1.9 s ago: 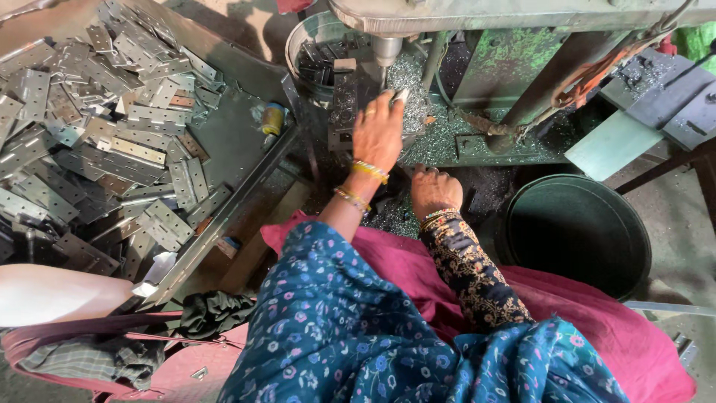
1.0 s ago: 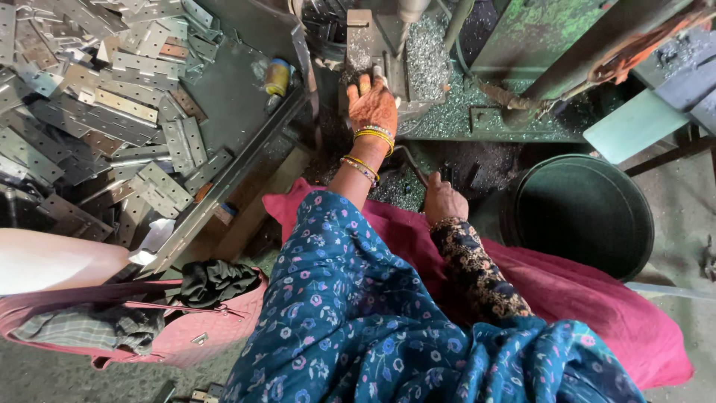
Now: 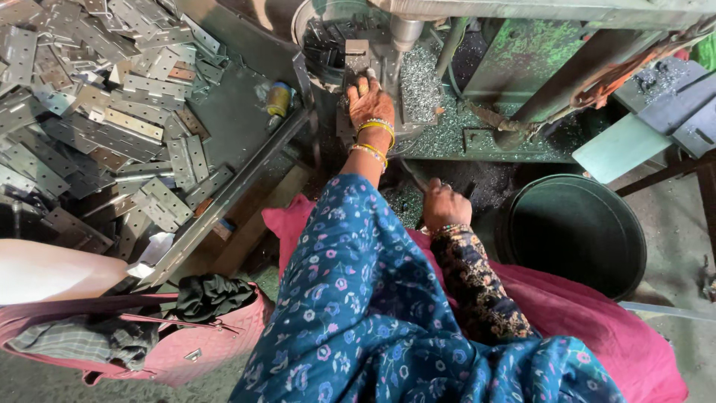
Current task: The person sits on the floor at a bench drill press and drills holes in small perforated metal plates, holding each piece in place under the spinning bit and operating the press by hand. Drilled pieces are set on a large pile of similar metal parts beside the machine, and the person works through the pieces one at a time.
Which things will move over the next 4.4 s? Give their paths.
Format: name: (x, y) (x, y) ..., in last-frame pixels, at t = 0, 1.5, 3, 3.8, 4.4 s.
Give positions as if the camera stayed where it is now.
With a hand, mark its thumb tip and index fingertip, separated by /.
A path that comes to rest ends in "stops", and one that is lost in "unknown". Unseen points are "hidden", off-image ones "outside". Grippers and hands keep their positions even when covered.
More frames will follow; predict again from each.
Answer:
bent metal lever handle: (413, 176) (419, 175) (409, 191) (410, 195) (408, 165)
perforated metal hinge plate: (368, 76) (212, 131) hidden hidden hidden
perforated metal hinge plate: hidden hidden (362, 88) (364, 70) (379, 120)
left hand: (381, 101)/(378, 97) (221, 138)/(214, 130) (384, 105)/(378, 95) (384, 89)/(378, 83) (380, 133)/(383, 121)
right hand: (431, 199)/(436, 197) (430, 198)/(441, 190) (426, 210)/(430, 205) (424, 215)/(430, 207) (427, 181)/(430, 174)

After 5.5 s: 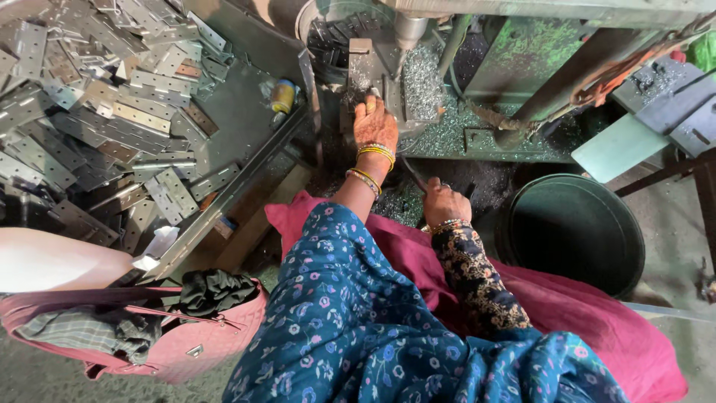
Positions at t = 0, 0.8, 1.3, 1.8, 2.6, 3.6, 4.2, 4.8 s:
perforated metal hinge plate: (374, 94) (366, 87) (365, 83) (366, 70) (365, 72) hidden hidden hidden
perforated metal hinge plate: hidden hidden hidden hidden hidden hidden (220, 133) (373, 101)
left hand: (389, 121)/(384, 120) (386, 109)/(381, 104) (385, 112)/(381, 109) (385, 99)/(379, 96) (378, 90)/(371, 77) (212, 131)/(200, 127) (213, 138)/(207, 135) (386, 119)/(375, 113)
right hand: (426, 198)/(434, 193) (423, 203)/(432, 199) (421, 204)/(433, 197) (424, 202)/(435, 196) (419, 214)/(430, 210) (419, 198)/(422, 195) (418, 198)/(420, 193) (423, 201)/(429, 195)

